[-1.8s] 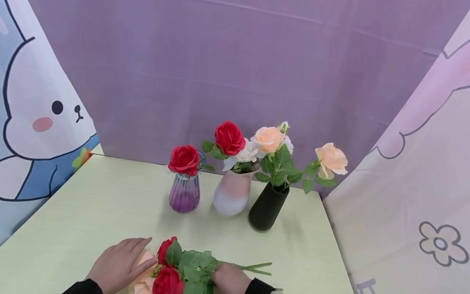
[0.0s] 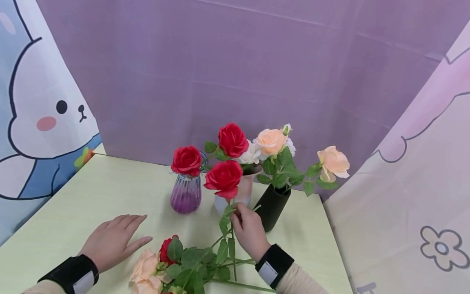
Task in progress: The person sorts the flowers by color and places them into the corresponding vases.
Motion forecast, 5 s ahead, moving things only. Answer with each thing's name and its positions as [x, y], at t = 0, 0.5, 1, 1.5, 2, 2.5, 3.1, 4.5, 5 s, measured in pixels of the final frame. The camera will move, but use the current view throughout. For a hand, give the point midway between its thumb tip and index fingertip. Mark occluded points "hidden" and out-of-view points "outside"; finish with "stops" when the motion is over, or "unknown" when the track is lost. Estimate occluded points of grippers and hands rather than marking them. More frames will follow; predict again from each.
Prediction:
red rose: [224, 179] [226, 179] [226, 179] [225, 182] [209, 198] [206, 206] [212, 198] hidden [272, 145]
left hand: [149, 223] [168, 237] [187, 255] [188, 256] [184, 249] [182, 248] [180, 255] [166, 239] [168, 231]

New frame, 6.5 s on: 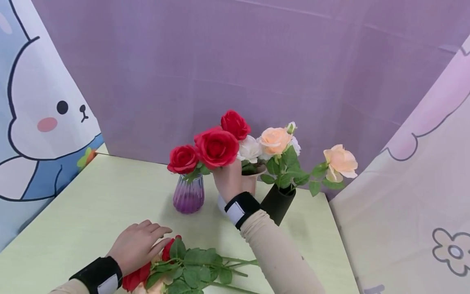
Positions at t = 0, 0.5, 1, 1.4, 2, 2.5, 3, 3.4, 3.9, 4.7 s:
red rose: [137, 278] [137, 278] [137, 278] [137, 278] [137, 278] [140, 264] [145, 252] [155, 233] [167, 212] [260, 187]
left hand: [170, 233] [169, 233] [169, 227] [163, 226] [147, 230] [143, 237] [139, 242] [143, 244] [149, 239] [152, 222]

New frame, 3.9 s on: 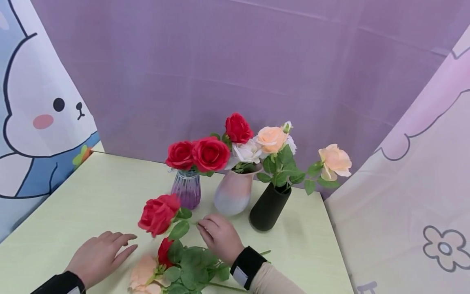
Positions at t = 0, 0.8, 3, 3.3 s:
red rose: [159, 215] [253, 192] hidden [214, 173]
left hand: [142, 240] [147, 222] [169, 218] [165, 220]
right hand: [199, 223] [227, 186] unknown

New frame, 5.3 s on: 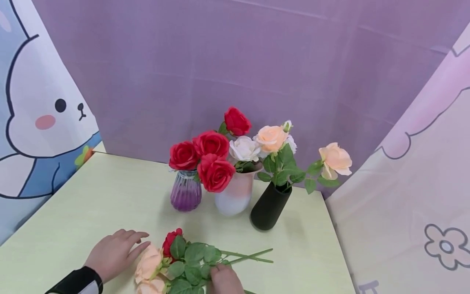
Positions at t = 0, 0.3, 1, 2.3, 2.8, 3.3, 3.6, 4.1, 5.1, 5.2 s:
peach rose: [148, 263] [150, 258] [156, 233] hidden hidden hidden [384, 135] [344, 156] [341, 168] [341, 168]
left hand: [152, 237] [146, 235] [144, 233] [178, 214] [181, 214] [183, 216] [185, 217] [189, 223] [182, 226] [180, 226]
right hand: [210, 272] [212, 269] [217, 253] unknown

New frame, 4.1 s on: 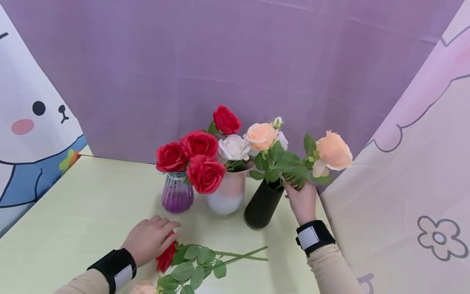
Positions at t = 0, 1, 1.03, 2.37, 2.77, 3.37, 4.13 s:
peach rose: [334, 152] [332, 164] stops
peach rose: [144, 289] [144, 289] [144, 289] [144, 289] [142, 291] outside [149, 271]
left hand: [180, 227] [172, 230] [171, 230] [151, 245] [148, 249] [146, 247] [150, 239]
right hand: [282, 177] [270, 198] [268, 200] [214, 262] unknown

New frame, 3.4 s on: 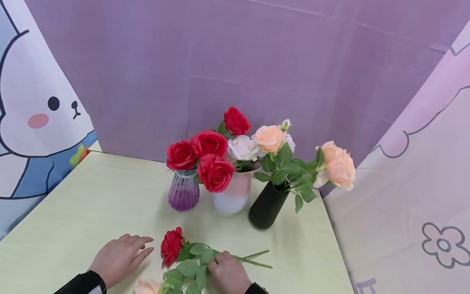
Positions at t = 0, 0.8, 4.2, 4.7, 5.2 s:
peach rose: [148, 287] [159, 264] [318, 173] stops
left hand: [157, 241] [158, 234] [179, 226] [170, 227] [161, 230]
right hand: [214, 261] [223, 240] [280, 190] [267, 201] [244, 218]

